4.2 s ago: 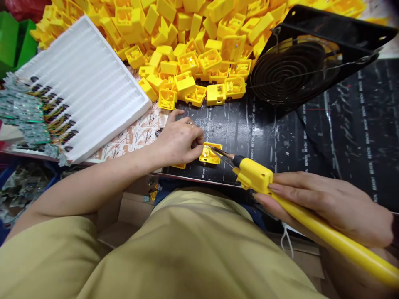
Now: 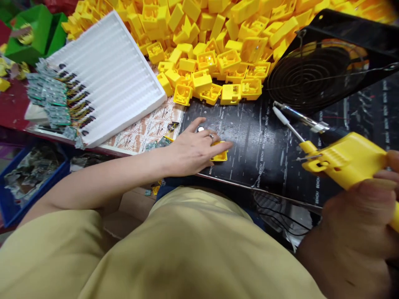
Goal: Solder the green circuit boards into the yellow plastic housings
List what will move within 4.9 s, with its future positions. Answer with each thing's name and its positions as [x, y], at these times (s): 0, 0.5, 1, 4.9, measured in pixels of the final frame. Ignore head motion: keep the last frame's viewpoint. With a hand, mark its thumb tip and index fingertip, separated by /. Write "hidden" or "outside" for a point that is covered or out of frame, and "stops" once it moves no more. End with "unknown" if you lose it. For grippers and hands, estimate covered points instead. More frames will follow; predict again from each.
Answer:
yellow soldering gun: [355, 166] [315, 130] [281, 99] hidden
yellow plastic housing: [219, 152] [182, 156] hidden hidden
left hand: [211, 159]/[230, 139] [177, 169]/[192, 150] [199, 96]/[201, 68] [82, 19]/[91, 30]

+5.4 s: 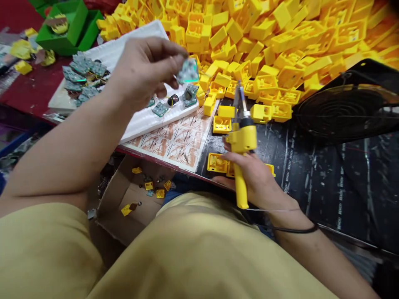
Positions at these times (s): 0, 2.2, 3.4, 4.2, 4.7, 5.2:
yellow soldering gun: [243, 145] [294, 205] [276, 196] hidden hidden [314, 151]
green circuit board with wires: [188, 71] hidden hidden hidden [195, 160] [195, 160]
left hand: [191, 63]/[187, 61] [210, 162]/[204, 165] [212, 155]/[209, 160] [213, 157]/[210, 158] [198, 102]/[204, 99] [198, 41]/[198, 47]
right hand: [219, 175]/[224, 158] [283, 221]/[290, 216] [285, 210]/[283, 210] unknown

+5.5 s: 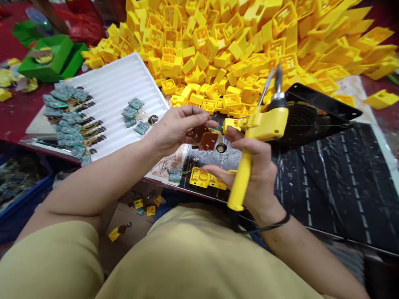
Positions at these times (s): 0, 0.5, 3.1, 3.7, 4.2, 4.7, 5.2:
yellow soldering gun: [262, 131] [285, 140] hidden [273, 207] [270, 202] [267, 198] [288, 199]
yellow plastic housing: [217, 180] [217, 180] [220, 173] stops
green circuit board with wires: [209, 141] [236, 152] hidden hidden [201, 174] stops
left hand: [208, 115]/[208, 121] [162, 89]/[167, 91] [208, 168]/[204, 170] [210, 167]/[205, 169] [209, 163]/[208, 164] stops
right hand: [205, 168]/[231, 146] [244, 155]/[270, 146] unknown

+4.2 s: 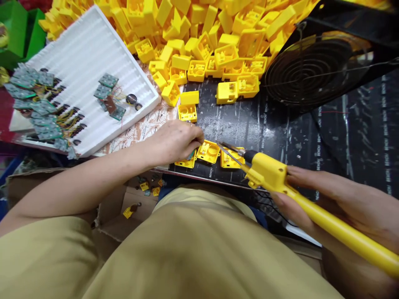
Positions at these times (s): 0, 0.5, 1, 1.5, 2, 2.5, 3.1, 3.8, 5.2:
yellow soldering gun: [263, 182] [260, 177] [287, 176] [269, 154] [257, 139] [250, 140] [261, 133] [237, 135] [253, 124]
yellow plastic housing: [233, 158] [233, 158] [233, 158] [233, 158] [233, 157] [224, 159] [232, 153] [230, 158] [236, 153]
yellow plastic housing: [188, 113] [188, 113] [188, 113] [188, 113] [188, 113] [187, 116] [208, 154] [211, 154] [211, 148]
left hand: [197, 142]/[198, 143] [196, 142]/[197, 143] [197, 141]/[199, 144] [197, 136]/[198, 139] [196, 165]/[199, 146] [180, 125]/[182, 122] [208, 159]/[216, 128] [172, 117]/[182, 108] [147, 81]/[154, 83]

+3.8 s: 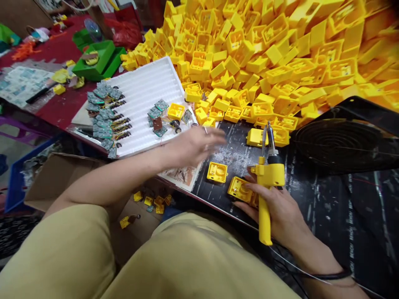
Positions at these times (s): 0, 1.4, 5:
yellow soldering gun: [268, 178] [288, 174] hidden
green circuit board with wires: hidden [188, 122] [193, 180]
left hand: [211, 147]/[221, 142] [200, 115]/[202, 117] [197, 156]/[196, 154]
right hand: [240, 201]/[247, 187] [241, 197]/[257, 180] unknown

